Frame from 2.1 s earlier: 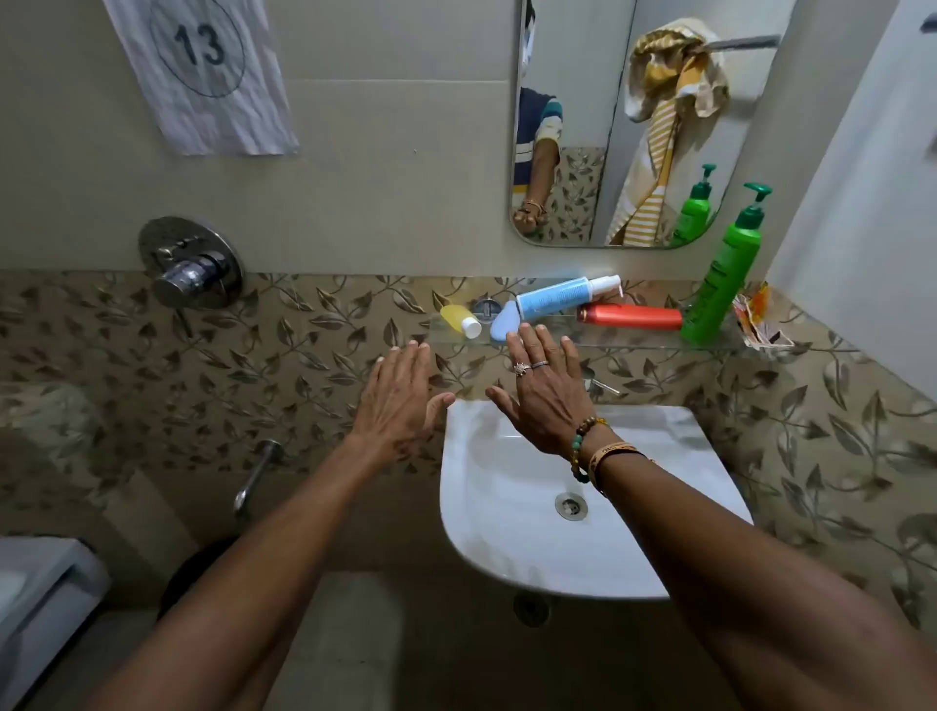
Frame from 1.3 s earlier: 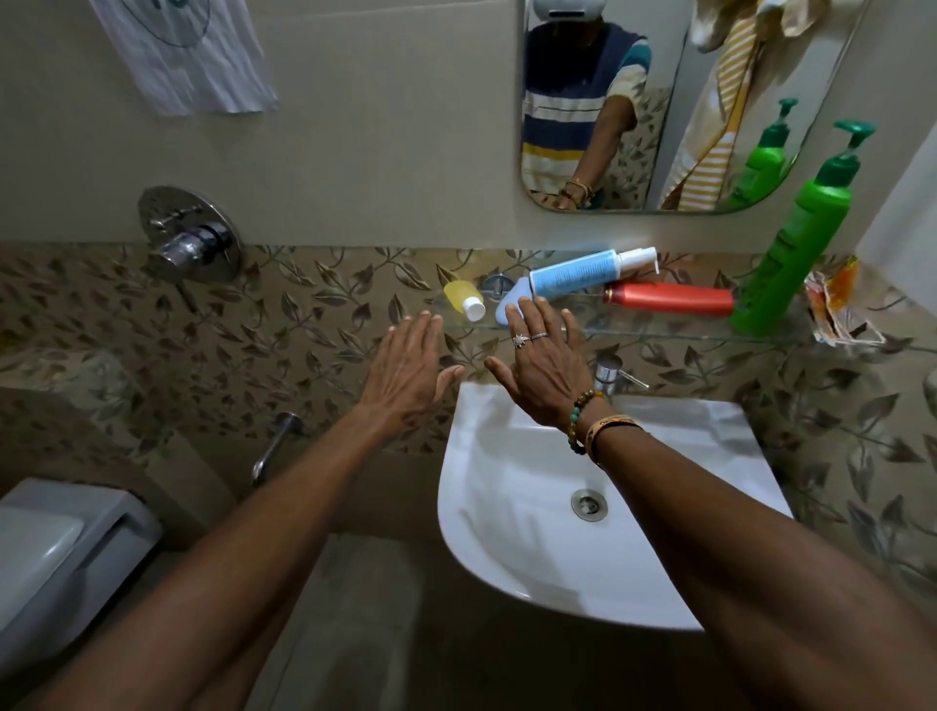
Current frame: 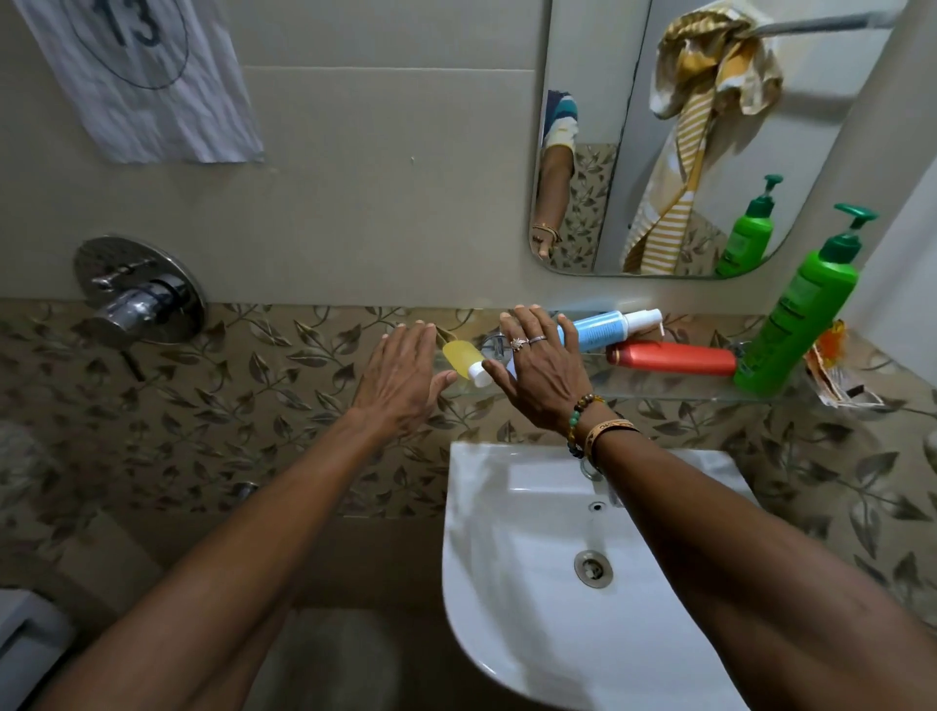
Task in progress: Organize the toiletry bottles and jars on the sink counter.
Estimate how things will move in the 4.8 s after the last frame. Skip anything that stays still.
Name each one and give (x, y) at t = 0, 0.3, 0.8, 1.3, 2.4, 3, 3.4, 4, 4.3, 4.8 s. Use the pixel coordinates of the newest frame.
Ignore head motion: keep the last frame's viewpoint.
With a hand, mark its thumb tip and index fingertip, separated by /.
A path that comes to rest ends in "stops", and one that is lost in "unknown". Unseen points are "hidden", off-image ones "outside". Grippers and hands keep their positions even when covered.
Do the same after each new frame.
small yellow bottle with white cap: (466, 361) (466, 361) (466, 361) (466, 361) (468, 361) (462, 336) stops
left hand: (452, 369)/(427, 323) (468, 366)/(440, 322) (466, 362)/(442, 321) (443, 352)/(424, 316) (463, 346)/(452, 352) (452, 354)/(451, 329) (449, 361)/(456, 322) (451, 373)/(458, 333) (444, 373)/(460, 334) (434, 347)/(440, 329)
right hand: (491, 359)/(510, 319) (499, 346)/(515, 312) (499, 346)/(515, 318) (483, 336)/(500, 314) (476, 347)/(479, 344) (465, 347)/(472, 315) (463, 356)/(470, 318) (460, 373)/(464, 329) (463, 376)/(466, 331) (487, 366)/(496, 320)

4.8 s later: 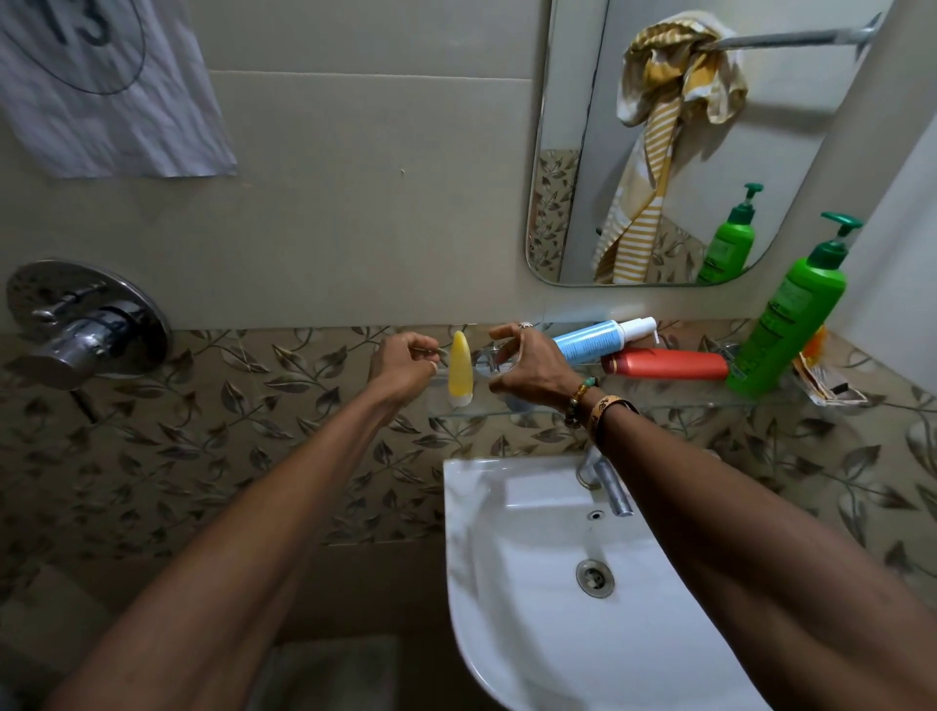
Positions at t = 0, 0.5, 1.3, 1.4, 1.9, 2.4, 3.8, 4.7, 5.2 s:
small lavender-blue bottle: (517, 399) (517, 399) (517, 399) (517, 399) (517, 399) (526, 378) (526, 364) (529, 357) (518, 363)
left hand: (431, 369)/(437, 349) (437, 352)/(439, 344) (523, 383)/(521, 378) (526, 385)/(523, 380) (529, 377)/(521, 367) (534, 390)/(515, 372) (546, 336)/(523, 361) (531, 326)/(523, 350) (521, 332)/(519, 358)
right hand: (490, 386)/(495, 337) (531, 382)/(533, 343) (570, 384)/(564, 354) (572, 386)/(565, 356) (568, 381)/(557, 360) (547, 380)/(538, 367) (546, 380)/(531, 358) (526, 383)/(524, 363) (519, 389)/(515, 369)

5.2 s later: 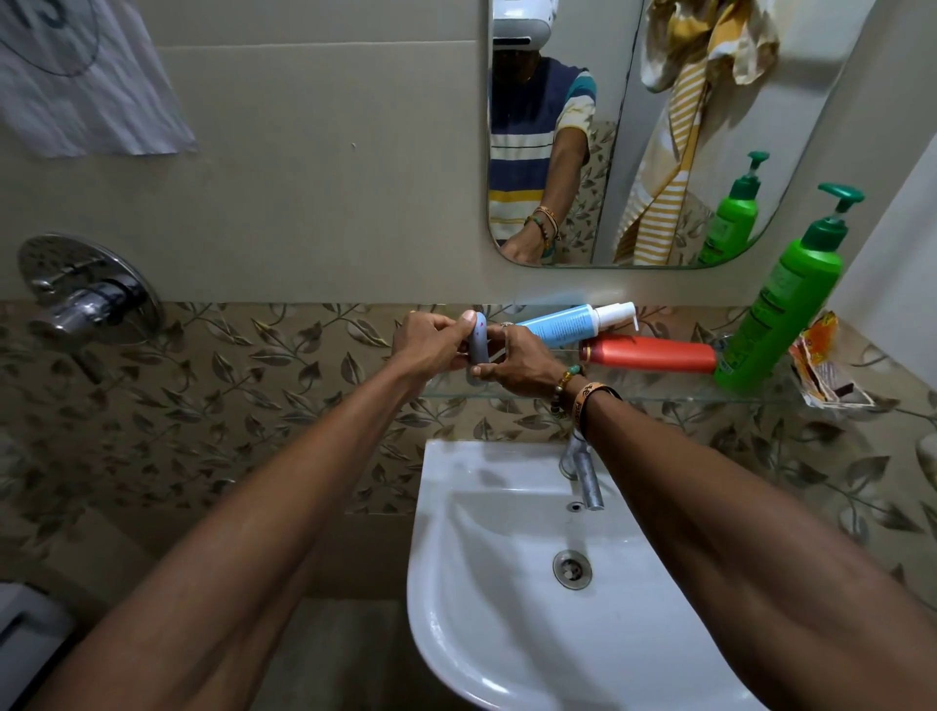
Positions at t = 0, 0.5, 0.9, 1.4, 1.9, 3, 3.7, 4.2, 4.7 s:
blue bottle with white pump: (567, 325) (567, 325) (567, 325) (567, 325) (567, 325) (574, 322) (571, 326) (579, 318) (590, 290)
left hand: (475, 314)/(474, 340) (472, 319)/(472, 344) (472, 321)/(473, 342) (474, 301)/(474, 334) (511, 253)/(510, 294) (574, 324)/(562, 311) (555, 350)/(550, 314) (565, 344)/(555, 312) (595, 321)/(566, 297)
right hand: (473, 373)/(474, 352) (472, 377)/(475, 356) (476, 383)/(479, 354) (498, 373)/(511, 325) (543, 358)/(564, 306) (598, 359)/(592, 339) (591, 360)/(588, 343) (592, 344)/(596, 331) (594, 288)/(606, 274)

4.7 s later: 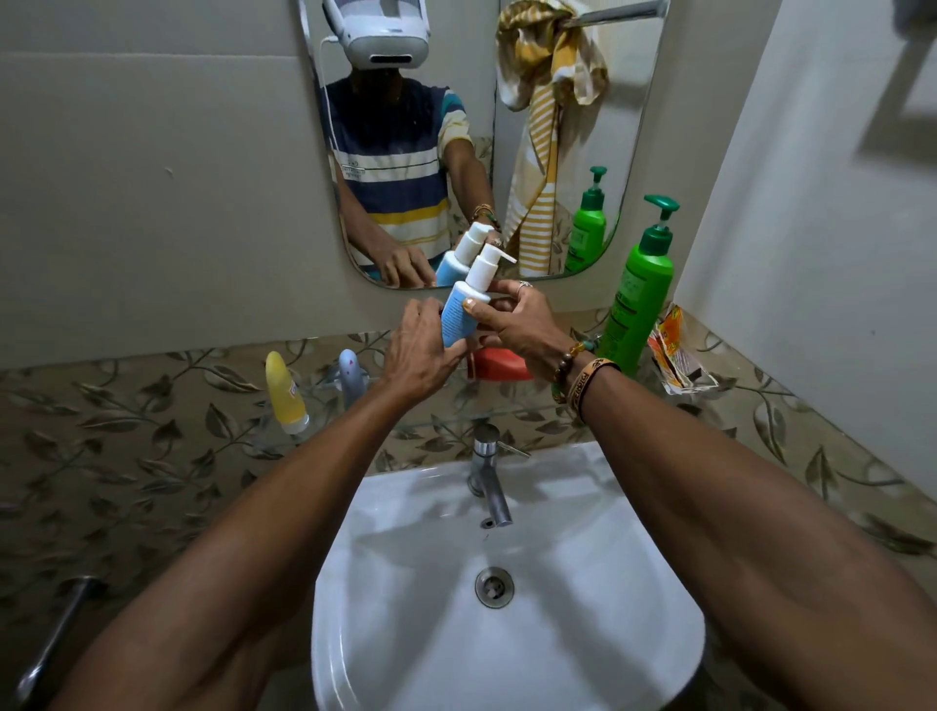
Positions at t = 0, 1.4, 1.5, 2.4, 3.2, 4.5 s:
blue bottle with white pump: (463, 308) (434, 324) (432, 326) (429, 344) (425, 356) (426, 354)
left hand: (472, 339)/(441, 317) (443, 355)/(418, 308) (440, 358)/(415, 307) (433, 375)/(416, 332) (426, 382)/(410, 343) (422, 383)/(412, 348)
right hand: (464, 307)/(474, 291) (439, 316)/(443, 291) (441, 322)/(442, 295) (441, 348)/(438, 320) (434, 358)/(433, 332) (437, 361)/(438, 331)

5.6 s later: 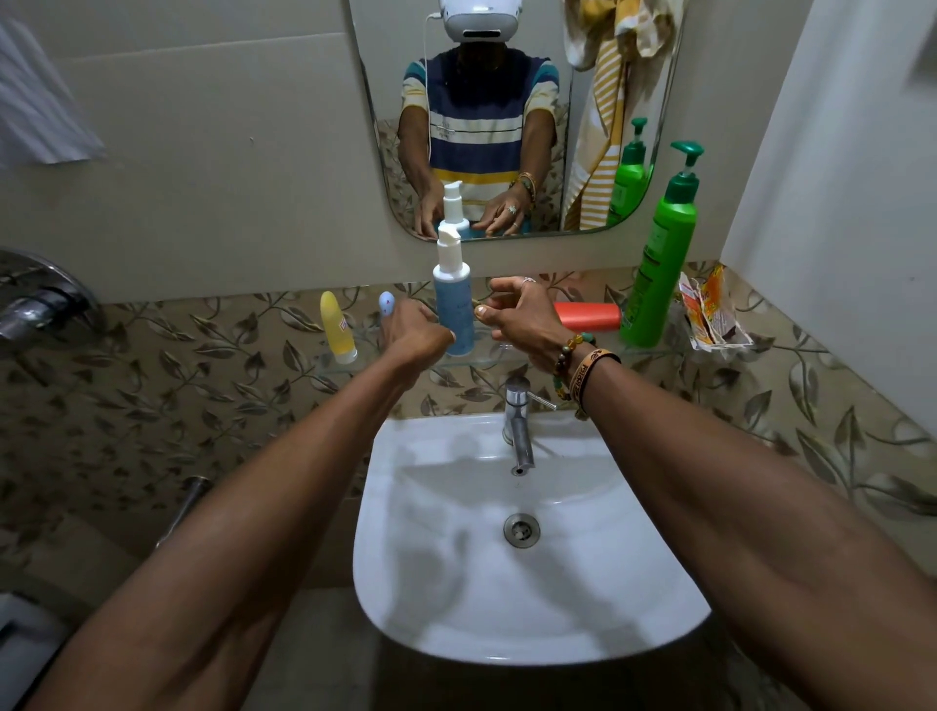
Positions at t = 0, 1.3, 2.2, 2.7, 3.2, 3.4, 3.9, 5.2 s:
red shampoo bottle: (571, 315) (571, 315) (544, 317) (534, 316) (534, 317) (534, 317) (543, 314) (547, 281)
left hand: (448, 337)/(437, 327) (488, 349)/(485, 342) (541, 322)/(527, 316) (529, 325)/(515, 320) (526, 329)/(521, 323) (528, 331)/(522, 324) (519, 309)/(521, 310) (533, 301)/(524, 255)
right hand: (478, 314)/(495, 287) (501, 322)/(520, 295) (560, 303)/(560, 278) (562, 314)/(556, 294) (561, 327)/(549, 311) (564, 334)/(546, 310) (562, 327)/(533, 311) (536, 292)/(543, 266)

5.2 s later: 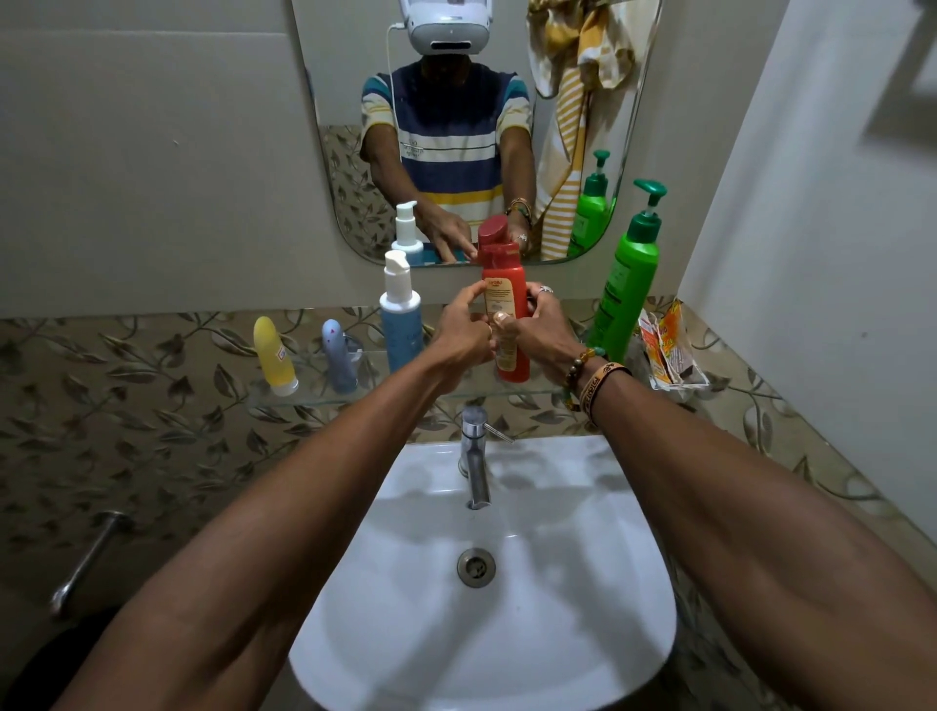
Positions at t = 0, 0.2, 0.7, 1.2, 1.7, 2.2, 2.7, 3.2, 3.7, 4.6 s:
red shampoo bottle: (507, 312) (505, 310) (494, 311) stops
left hand: (492, 335)/(483, 284) (496, 332)/(492, 301) (480, 327)/(493, 300) (478, 328)/(490, 303) (491, 338)/(481, 312) (489, 355)/(483, 317) (497, 359)/(488, 348) (554, 374)/(546, 380) (591, 337)/(587, 298) (596, 338)/(606, 300)
right hand: (495, 324)/(503, 297) (495, 321)/(507, 291) (487, 316)/(494, 293) (480, 318)/(494, 292) (477, 336)/(489, 298) (479, 345)/(491, 303) (480, 340)/(507, 310) (587, 276)/(586, 332) (664, 289)/(676, 287) (619, 292)/(621, 293)

